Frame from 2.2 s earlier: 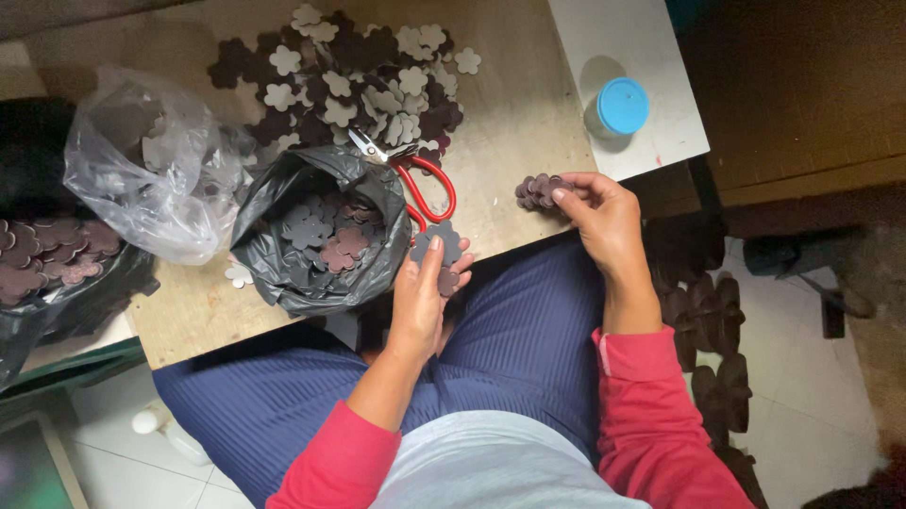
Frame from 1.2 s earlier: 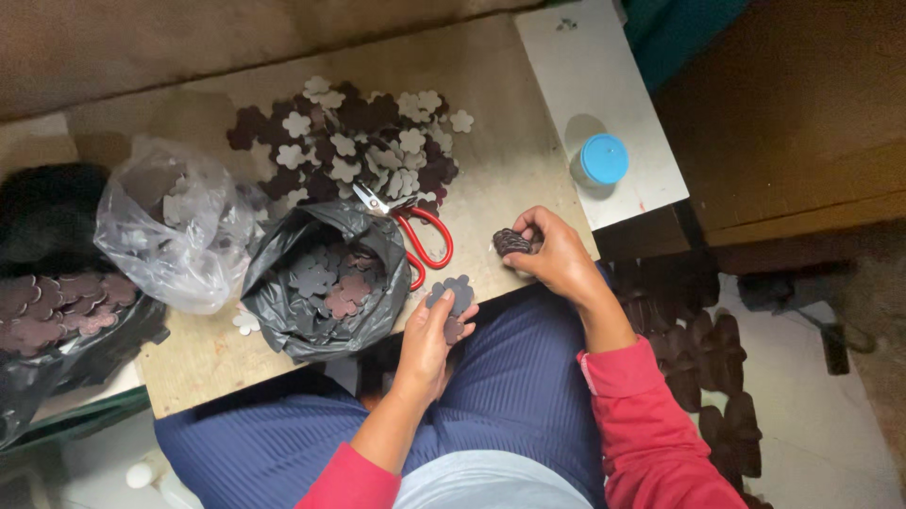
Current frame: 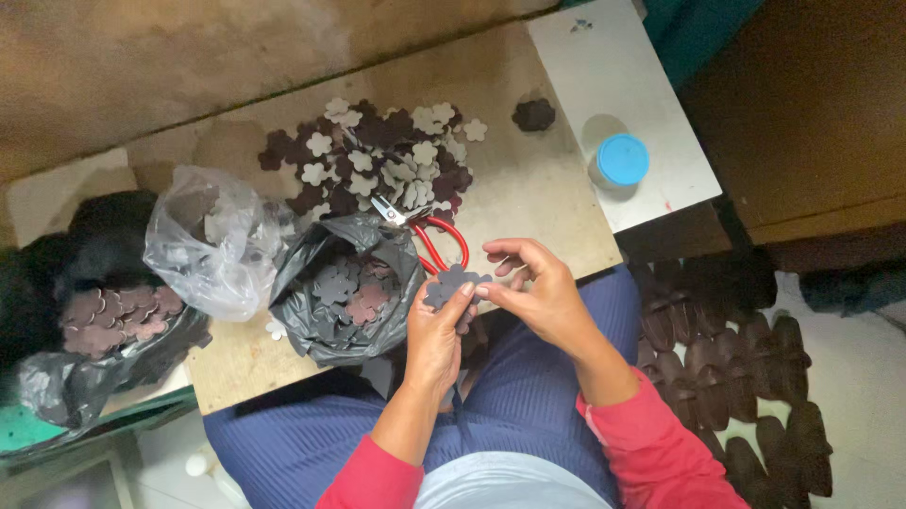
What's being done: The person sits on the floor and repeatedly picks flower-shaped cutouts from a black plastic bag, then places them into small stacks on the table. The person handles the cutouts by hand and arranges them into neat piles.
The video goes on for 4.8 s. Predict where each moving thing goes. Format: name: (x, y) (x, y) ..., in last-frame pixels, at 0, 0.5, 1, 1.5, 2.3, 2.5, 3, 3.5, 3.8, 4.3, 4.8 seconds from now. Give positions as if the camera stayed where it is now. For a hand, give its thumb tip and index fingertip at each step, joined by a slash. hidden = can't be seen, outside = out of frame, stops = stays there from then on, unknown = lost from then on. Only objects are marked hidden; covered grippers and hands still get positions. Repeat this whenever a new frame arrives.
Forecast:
handful of gray and brown flower cutouts: (453, 290) (470, 303) (478, 312) (475, 312) (476, 304) (476, 301) (485, 306) (483, 299) (483, 301) (479, 301) (497, 306)
left hand: (468, 286)/(461, 276) (452, 292)/(471, 280) (483, 306)/(486, 293) (480, 302)/(486, 290) (462, 296)/(478, 275) (463, 297)/(480, 275) (467, 297)/(493, 289) (461, 297)/(482, 286) (469, 300)/(485, 283) (463, 297)/(483, 291) (489, 309)/(492, 295)
right hand: (486, 291)/(488, 253) (516, 290)/(517, 278) (507, 298)/(508, 284) (517, 290)/(520, 265) (483, 343)/(488, 315) (484, 337)/(492, 314) (482, 338)/(485, 306) (510, 317)/(515, 299) (544, 251)/(556, 232) (498, 331)/(506, 319) (499, 315)/(505, 296)

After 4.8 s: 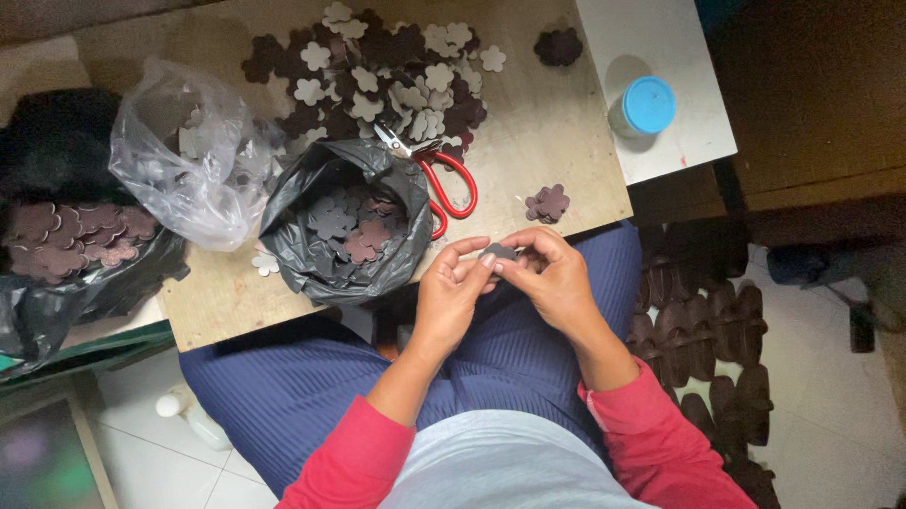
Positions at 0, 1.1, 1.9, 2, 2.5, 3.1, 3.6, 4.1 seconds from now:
small black plastic bag of cutouts: (347, 222) (347, 222) (357, 221) (360, 221) (371, 215) (369, 211) (373, 210) (354, 211)
handful of gray and brown flower cutouts: hidden hidden hidden hidden hidden (437, 160) (489, 134) (451, 236)
left hand: (489, 259)/(491, 245) (438, 273)/(430, 265) (399, 261)/(377, 234) (387, 261)/(359, 225) (396, 255)/(372, 221) (394, 257)/(367, 224) (381, 253)/(359, 222) (406, 232)/(427, 194)
right hand: (499, 266)/(506, 246) (409, 242)/(391, 216) (430, 233)/(387, 175) (427, 227)/(388, 177) (433, 213)/(403, 181) (430, 154)/(430, 121) (487, 128)/(490, 94) (444, 261)/(441, 201)

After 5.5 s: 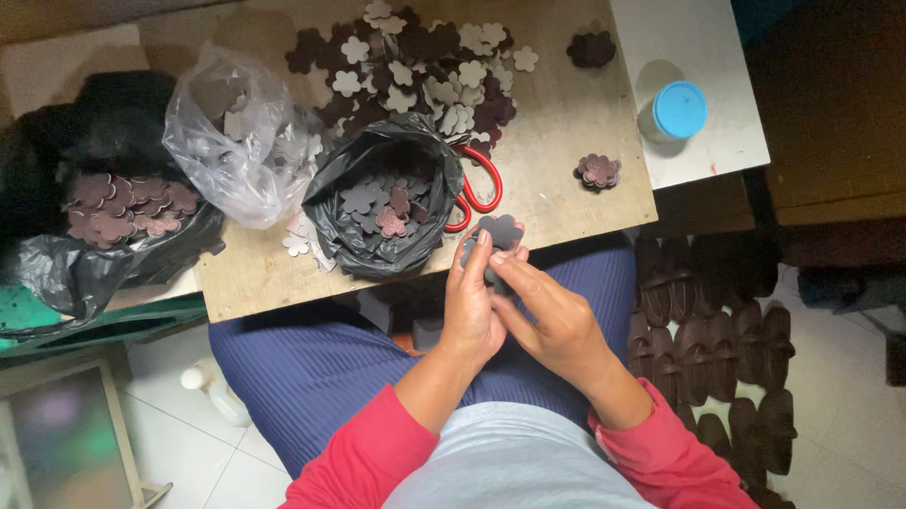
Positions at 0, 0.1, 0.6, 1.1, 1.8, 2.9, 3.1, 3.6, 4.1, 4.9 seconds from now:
handful of gray and brown flower cutouts: (494, 243) (496, 252) (494, 249) (485, 258) (500, 258) (501, 261) (498, 265) (490, 260) (494, 257) (493, 249)
left hand: (481, 238)/(494, 225) (481, 240)/(494, 224) (481, 243)/(491, 231) (483, 249)/(485, 243) (481, 247)/(499, 233) (495, 249)/(508, 244) (492, 250)/(509, 242) (463, 240)/(501, 232) (466, 240)/(505, 230) (494, 251)/(502, 237)
right hand: (497, 297)/(501, 257) (493, 302)/(508, 249) (554, 262)/(561, 220) (625, 192)/(650, 163) (517, 258)/(516, 225) (536, 270)/(542, 259) (541, 242)/(550, 227) (520, 256)/(528, 232) (487, 293)/(498, 263) (522, 270)/(532, 257)

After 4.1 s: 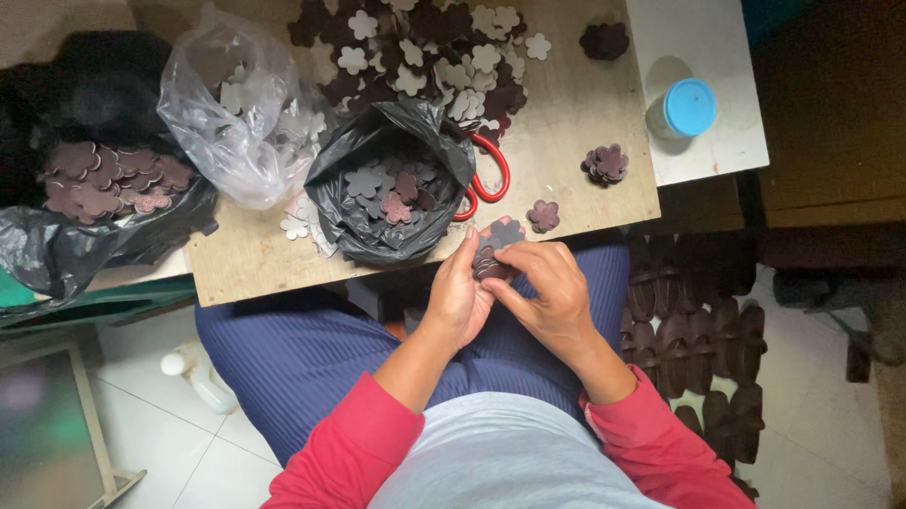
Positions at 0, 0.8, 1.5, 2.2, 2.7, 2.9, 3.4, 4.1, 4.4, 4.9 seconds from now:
handful of gray and brown flower cutouts: (495, 247) (495, 239) (477, 241) (471, 246) (484, 248) (488, 244) (491, 249) (479, 240) (491, 241) (497, 252)
left hand: (466, 229)/(505, 221) (496, 242)/(504, 228) (484, 242)/(481, 230) (477, 244)/(477, 235) (446, 235)/(478, 230) (457, 233)/(483, 228) (467, 236)/(493, 224) (450, 231)/(479, 227) (470, 237)/(492, 227) (495, 253)/(490, 233)
right hand: (488, 284)/(502, 254) (523, 262)/(535, 250) (564, 236)/(572, 229) (555, 210)/(564, 204) (542, 213)/(559, 193) (510, 247)/(525, 224) (490, 273)/(494, 240) (552, 212)/(565, 197) (514, 236)/(524, 212) (517, 263)/(520, 243)

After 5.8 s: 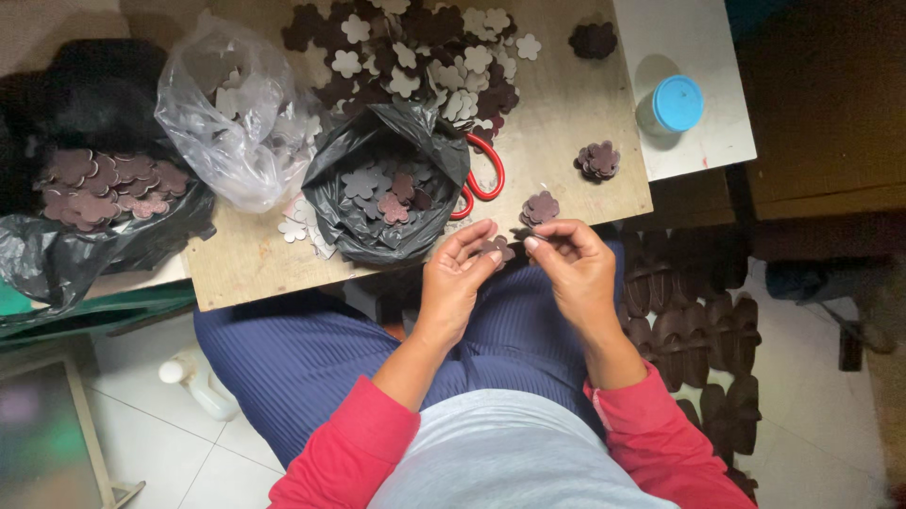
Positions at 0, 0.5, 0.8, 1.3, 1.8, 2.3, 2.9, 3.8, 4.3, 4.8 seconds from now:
small black plastic bag of cutouts: (385, 184) (385, 184) (385, 184) (385, 184) (385, 184) (385, 184) (385, 184) (407, 181) (410, 189) (412, 187)
stack of dark brown flower cutouts: (539, 209) (539, 209) (539, 209) (539, 209) (543, 210) (542, 173) (565, 143) (599, 99) stops
left hand: (498, 254)/(490, 222) (488, 250)/(481, 223) (455, 233)/(480, 224) (490, 257)/(487, 233) (457, 259)/(457, 241) (414, 281)/(413, 261) (397, 264)/(383, 243) (382, 231)/(356, 187) (376, 243)/(345, 185) (382, 236)/(349, 180)
right hand: (530, 245)/(535, 231) (549, 239)/(557, 220) (546, 238)/(556, 218) (501, 257)/(511, 229) (541, 207)/(557, 187) (530, 178)/(530, 151) (520, 100)/(532, 63) (387, 232)/(362, 146) (399, 196)/(380, 148) (433, 204)/(402, 135)

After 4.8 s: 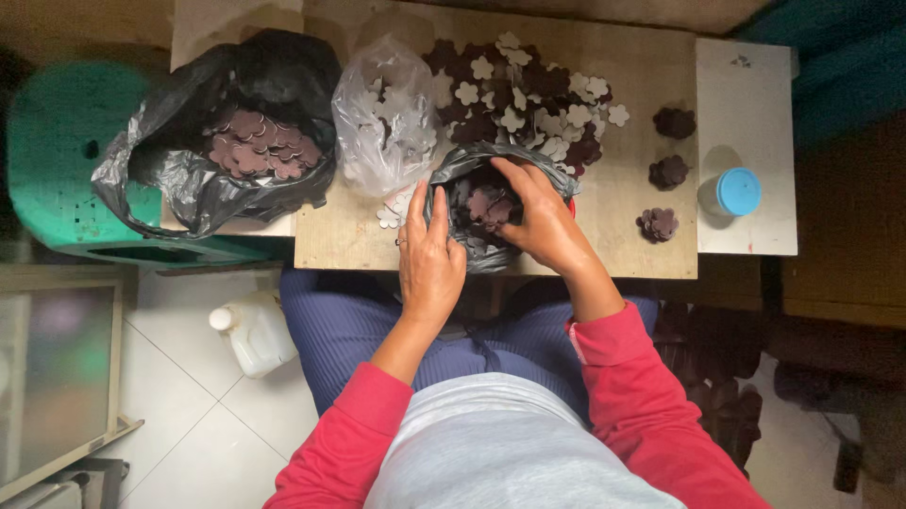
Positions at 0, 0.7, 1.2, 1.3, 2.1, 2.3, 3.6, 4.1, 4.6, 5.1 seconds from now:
small black plastic bag of cutouts: (495, 205) (496, 206) (476, 198) stops
handful of mostly brown flower cutouts: (491, 206) (493, 204) (536, 217) (546, 229) (537, 258) (535, 258) (510, 238) stops
brown flower cutout: hidden hidden hidden hidden hidden hidden (572, 246) (572, 244) (599, 247) (599, 247)
left hand: (448, 241)/(436, 187) (461, 241)/(430, 189) (496, 246)/(475, 209) (530, 266)/(498, 218) (515, 243)/(527, 231) (523, 246)/(530, 235) (524, 237)/(512, 214) (522, 240)/(514, 222) (517, 235)/(523, 225) (513, 239)/(518, 225)
right hand: (503, 225)/(495, 160) (490, 215)/(496, 184) (533, 216)/(538, 191) (546, 232)/(550, 206) (551, 276)/(563, 243) (553, 275)/(566, 252) (584, 247)/(584, 240) (583, 246)/(589, 236) (530, 289)/(554, 255) (551, 261)/(553, 244)

